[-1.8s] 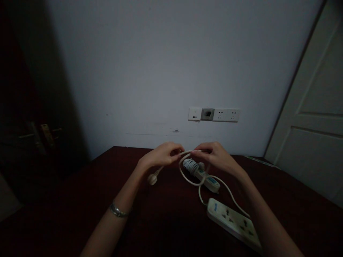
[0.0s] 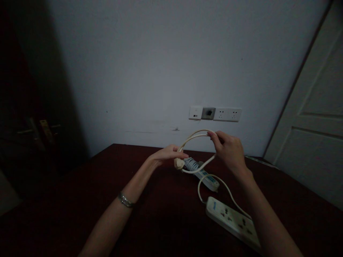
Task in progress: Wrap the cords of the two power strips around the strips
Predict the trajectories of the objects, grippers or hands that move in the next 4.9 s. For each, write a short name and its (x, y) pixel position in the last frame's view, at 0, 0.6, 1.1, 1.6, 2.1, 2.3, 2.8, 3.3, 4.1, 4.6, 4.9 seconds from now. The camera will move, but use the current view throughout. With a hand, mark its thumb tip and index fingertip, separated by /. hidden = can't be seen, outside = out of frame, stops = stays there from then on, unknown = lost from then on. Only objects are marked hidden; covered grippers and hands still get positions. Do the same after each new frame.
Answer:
white power strip cord with plug: (197, 134) (200, 153) (189, 169) (185, 179) (172, 167) (174, 161) (181, 166) (188, 185) (187, 181) (195, 168) (194, 169)
left hand: (187, 158)/(182, 160) (166, 167)/(163, 172) (124, 216)/(117, 230) (90, 249)/outside (154, 181)/(153, 188) (161, 163)/(158, 167) (174, 181)/(183, 173) (183, 200)/(186, 177) (181, 188)/(176, 171) (182, 183)/(178, 156) (181, 177)/(183, 146)
right hand: (209, 134)/(210, 141) (219, 137)/(233, 150) (218, 143)/(225, 153) (222, 147)/(227, 157) (202, 152)/(211, 163) (192, 166)/(204, 176) (200, 194)/(199, 196) (210, 205)/(202, 199) (194, 185)/(202, 181) (219, 178)/(226, 178) (228, 178)/(234, 178)

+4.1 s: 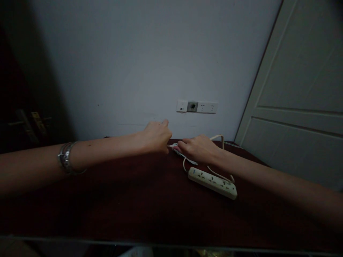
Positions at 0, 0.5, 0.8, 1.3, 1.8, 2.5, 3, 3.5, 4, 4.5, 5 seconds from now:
white power strip cord with plug: (173, 147) (178, 138) (177, 139) (181, 141) (184, 145) (190, 154) (193, 155) (184, 149) (186, 162) (192, 166) (200, 165)
left hand: (169, 151)/(165, 142) (169, 147)/(167, 133) (168, 143)/(170, 126) (170, 142)/(167, 140) (175, 148)/(168, 157) (183, 164)/(172, 174) (182, 166)/(172, 173) (172, 144)/(170, 150) (175, 158)/(170, 166) (176, 165)/(172, 173) (174, 164)/(170, 173)
right hand: (177, 148)/(183, 148) (191, 140)/(197, 143) (197, 141)/(202, 143) (202, 140)/(205, 142) (203, 141)/(204, 143) (204, 142)/(205, 144) (208, 144)/(209, 145) (184, 161)/(177, 140) (187, 172)/(190, 171) (195, 176)/(195, 175) (207, 176)/(203, 177)

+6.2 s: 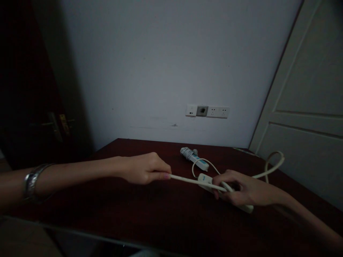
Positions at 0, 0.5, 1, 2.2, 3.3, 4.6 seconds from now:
white power strip cord with plug: (207, 185) (192, 182) (187, 175) (177, 168) (182, 170) (179, 173)
left hand: (169, 180)/(164, 186) (184, 189)/(177, 191) (184, 177)/(173, 180) (171, 171)/(164, 171) (173, 174)/(167, 172) (171, 173)/(163, 170)
right hand: (224, 201)/(216, 201) (189, 190)/(192, 186) (186, 186)/(179, 164) (180, 177)/(173, 159) (177, 175)/(183, 173) (187, 175)/(175, 162)

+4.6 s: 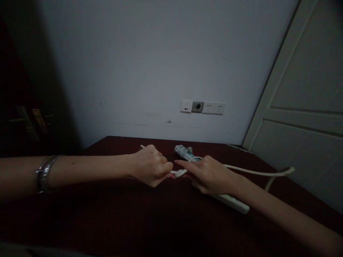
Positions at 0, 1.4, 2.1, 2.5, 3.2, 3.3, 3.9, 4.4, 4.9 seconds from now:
white power strip cord with plug: (181, 173) (191, 145) (201, 107) (204, 97) (187, 115) (187, 116) (196, 100) (196, 103) (196, 110)
left hand: (173, 173)/(163, 170) (148, 130)/(139, 133) (176, 121)/(172, 121) (194, 118)/(189, 111) (183, 120)/(178, 110) (180, 117)/(176, 112) (174, 130)/(180, 115) (158, 115)/(159, 112) (158, 121)/(159, 126)
right hand: (189, 174)/(176, 161) (239, 171)/(237, 175) (233, 98)/(227, 101) (221, 97)/(214, 100) (196, 116)/(190, 114) (196, 116)/(192, 114) (213, 109)/(210, 108) (244, 97)/(240, 101) (245, 97)/(241, 104)

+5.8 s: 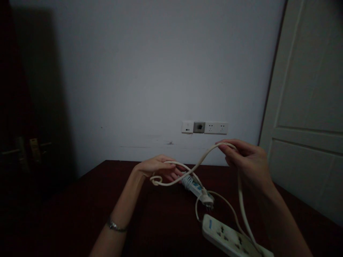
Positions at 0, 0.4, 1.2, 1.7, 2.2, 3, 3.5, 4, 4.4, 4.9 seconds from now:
white power strip cord with plug: (193, 170) (196, 181) (183, 143) (184, 144) (186, 157) (188, 165) (188, 158) (186, 153) (166, 166) (174, 184)
left hand: (177, 168)/(185, 171) (190, 187)/(198, 184) (173, 147)/(172, 140) (176, 150)/(174, 156) (170, 155)/(167, 161) (179, 157)/(178, 170) (186, 159)/(189, 168) (184, 152)/(185, 154) (154, 152)/(154, 151) (151, 160)/(151, 160)
right hand: (219, 146)/(218, 145) (216, 142)/(214, 143) (191, 155)/(186, 152) (202, 149)/(195, 141) (210, 146)/(204, 145) unknown

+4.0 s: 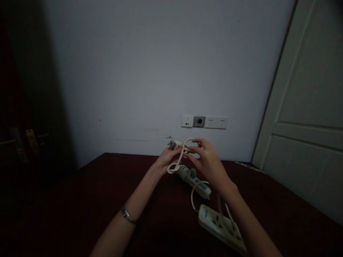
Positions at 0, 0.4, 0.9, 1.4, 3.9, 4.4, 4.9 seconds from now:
white power strip cord with plug: (184, 146) (164, 159) (172, 176) (187, 159) (163, 172) (161, 177) (173, 168)
left hand: (182, 145)/(183, 147) (152, 145)/(153, 144) (150, 153)/(150, 153) (156, 145)/(158, 146) (160, 143)/(157, 149) (159, 149)/(156, 154) unknown
right hand: (190, 152)/(188, 150) (182, 177)/(180, 182) (199, 208)/(198, 221) (214, 171)/(209, 162) (166, 178)/(166, 182) (163, 190)/(162, 193) (184, 171)/(183, 176)

